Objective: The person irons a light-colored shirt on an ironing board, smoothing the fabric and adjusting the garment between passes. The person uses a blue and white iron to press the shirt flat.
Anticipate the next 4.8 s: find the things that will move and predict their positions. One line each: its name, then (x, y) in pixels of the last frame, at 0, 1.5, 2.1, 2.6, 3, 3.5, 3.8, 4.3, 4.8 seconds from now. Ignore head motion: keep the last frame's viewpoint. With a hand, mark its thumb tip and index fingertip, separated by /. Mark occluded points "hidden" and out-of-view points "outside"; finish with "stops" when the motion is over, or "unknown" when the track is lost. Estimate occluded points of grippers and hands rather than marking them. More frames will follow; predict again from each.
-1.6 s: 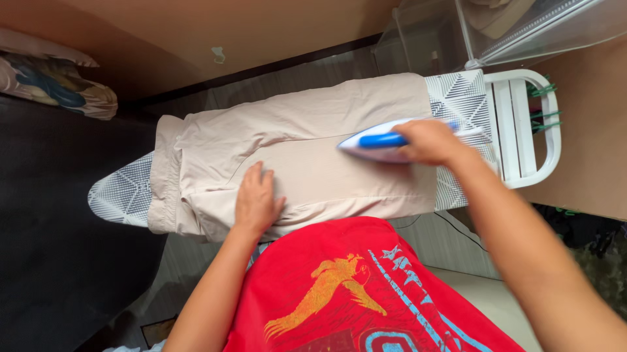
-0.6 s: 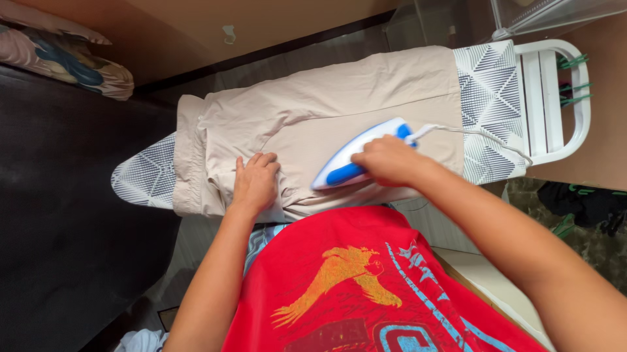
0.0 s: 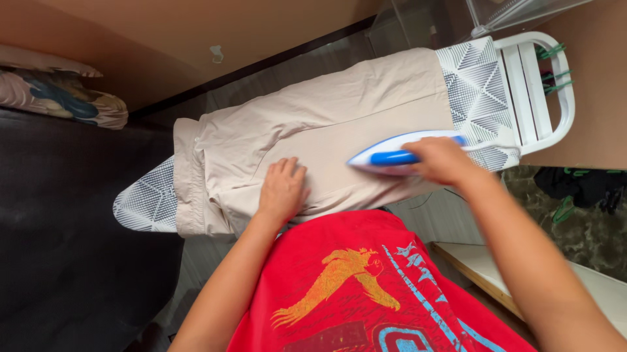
blue and white iron: (404, 154) (367, 131) (379, 133) (314, 146) (325, 146) (405, 125) (346, 146) (441, 119) (418, 147)
beige shorts: (309, 145) (310, 149) (312, 147) (307, 155) (302, 158) (307, 150) (300, 152) (307, 153) (307, 153)
left hand: (307, 190)/(304, 168) (300, 183)/(300, 175) (250, 181)/(224, 166) (207, 169)/(203, 175) (205, 170)/(203, 177) (209, 174)/(197, 175) (230, 162)/(209, 148) (271, 164)/(256, 147) (290, 161)/(281, 144)
right hand: (415, 168)/(403, 147) (368, 138)/(371, 120) (383, 143)/(382, 124) (320, 155)/(319, 141) (331, 154)/(325, 136) (405, 132)/(407, 111) (353, 156)/(349, 137) (444, 119)/(455, 106) (421, 161)/(421, 142)

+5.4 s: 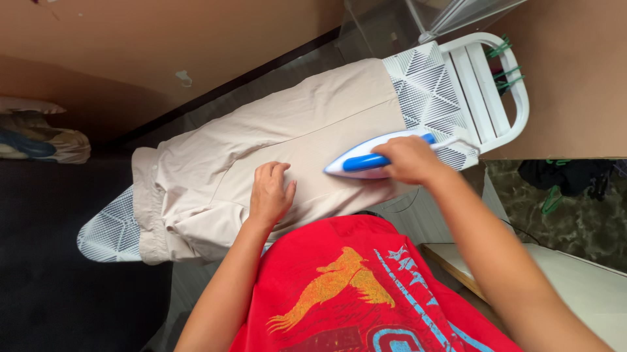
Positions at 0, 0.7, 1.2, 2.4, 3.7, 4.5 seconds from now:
blue and white iron: (378, 157) (492, 89) (507, 100) (507, 84) (506, 87) (300, 171)
beige shorts: (272, 164) (272, 164) (272, 164) (284, 167) (290, 180) (276, 185)
left hand: (294, 181)/(288, 163) (299, 177)/(294, 158) (298, 176)/(293, 156) (195, 218)/(179, 218) (269, 174)/(252, 160) (178, 187)/(169, 184)
right hand: (388, 167)/(374, 152) (487, 114)/(510, 103) (481, 122)/(509, 109) (420, 168)/(433, 166) (490, 107)/(510, 108) (299, 176)/(309, 166)

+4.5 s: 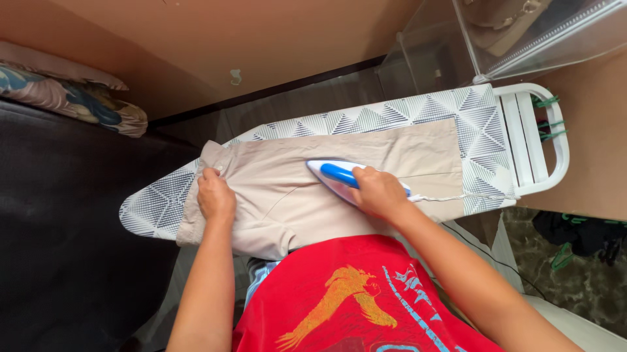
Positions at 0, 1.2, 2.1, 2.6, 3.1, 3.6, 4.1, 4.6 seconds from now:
blue and white iron: (351, 181) (393, 201) (462, 153) (435, 151) (409, 155) (417, 145) (403, 147) (348, 154)
beige shorts: (318, 191) (329, 190) (338, 189) (337, 188) (340, 183) (331, 191) (320, 197) (321, 199)
left hand: (223, 177)/(216, 173) (285, 143)/(278, 142) (319, 180)/(311, 160) (338, 185)/(326, 168) (325, 168)/(317, 154) (307, 168)/(310, 148) (263, 155)/(259, 145) (251, 154)/(247, 150)
right hand: (348, 186)/(358, 178) (390, 211)/(395, 196) (463, 145)/(477, 144) (432, 153)/(443, 142) (404, 169)/(408, 154) (416, 156)/(424, 143) (401, 153)/(410, 141) (343, 163)/(354, 151)

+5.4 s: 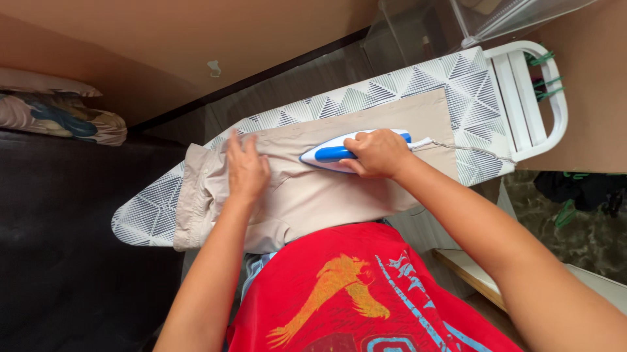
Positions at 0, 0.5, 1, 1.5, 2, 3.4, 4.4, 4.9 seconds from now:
blue and white iron: (350, 152) (383, 150) (437, 135) (438, 128) (325, 142) (263, 152) (234, 169) (300, 150)
beige shorts: (313, 176) (318, 171) (321, 169) (321, 169) (308, 179) (307, 183) (310, 185) (294, 190)
left hand: (262, 158)/(252, 136) (285, 185)/(281, 160) (321, 194)/(322, 163) (320, 194)/(320, 165) (232, 178)/(203, 167) (191, 163)/(188, 174) (192, 164)/(188, 175) (186, 171)/(159, 171)
right hand: (344, 165)/(355, 151) (380, 160)/(391, 147) (438, 130)/(454, 125) (441, 120)/(456, 117) (319, 146)/(331, 136) (262, 163)/(272, 148) (234, 184)/(241, 168) (305, 157)/(312, 142)

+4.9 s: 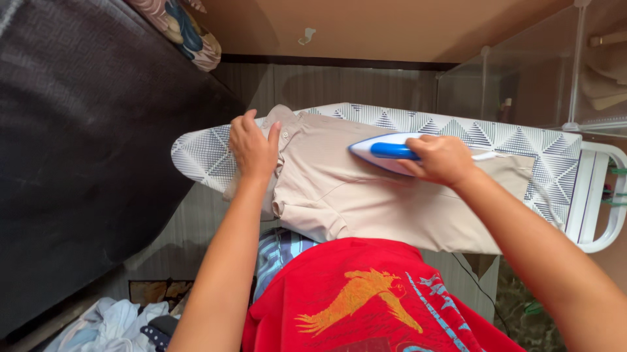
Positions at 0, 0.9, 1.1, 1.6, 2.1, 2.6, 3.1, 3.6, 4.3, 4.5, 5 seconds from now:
blue and white iron: (399, 153) (350, 157) (349, 158) (447, 168) (453, 179) (458, 182) (521, 193) (513, 182) (463, 177) (463, 176) (506, 182)
beige shorts: (377, 188) (370, 187) (367, 188) (376, 186) (379, 182) (388, 181) (399, 185) stops
left hand: (278, 125)/(253, 114) (282, 193)/(273, 195) (276, 195)/(266, 193) (294, 195)/(268, 176) (335, 175)/(332, 151) (354, 185)/(351, 155) (398, 199)/(404, 166) (399, 192)/(389, 155) (398, 193)/(393, 164) (402, 192)/(398, 163) (398, 194)/(395, 168)
right hand: (401, 162)/(414, 150) (350, 172)/(360, 156) (350, 175)/(361, 160) (453, 175)/(462, 163) (461, 188)/(473, 176) (464, 187)/(478, 180) (534, 193)/(548, 193) (523, 194)/(535, 183) (461, 193)/(478, 182) (463, 191)/(479, 180) (511, 196)/(525, 186)

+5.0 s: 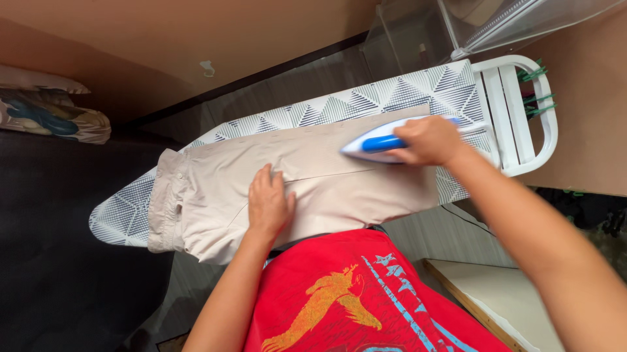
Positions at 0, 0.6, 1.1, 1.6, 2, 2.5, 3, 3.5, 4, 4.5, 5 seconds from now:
blue and white iron: (394, 141) (412, 146) (498, 115) (533, 108) (527, 121) (528, 112) stops
beige shorts: (296, 182) (296, 182) (296, 182) (296, 182) (296, 182) (296, 182) (295, 181) (296, 176) (258, 211) (164, 227) (199, 224)
left hand: (293, 192)/(279, 170) (313, 191)/(305, 170) (345, 179)/(341, 157) (348, 180)/(344, 160) (348, 180)/(343, 160) (332, 173)/(326, 153) (191, 198)/(165, 191) (181, 232)/(161, 233) (114, 250)/(115, 250) (6, 255)/(6, 255) (51, 176)/(58, 173)
right hand: (390, 154)/(401, 139) (413, 146)/(428, 137) (517, 124)/(538, 118) (536, 125)/(553, 123) (522, 133)/(545, 126) (495, 148)/(512, 159) (304, 139)/(304, 118) (300, 145)/(299, 128) (284, 182)/(290, 173) (213, 205)/(216, 197) (233, 205)/(242, 202)

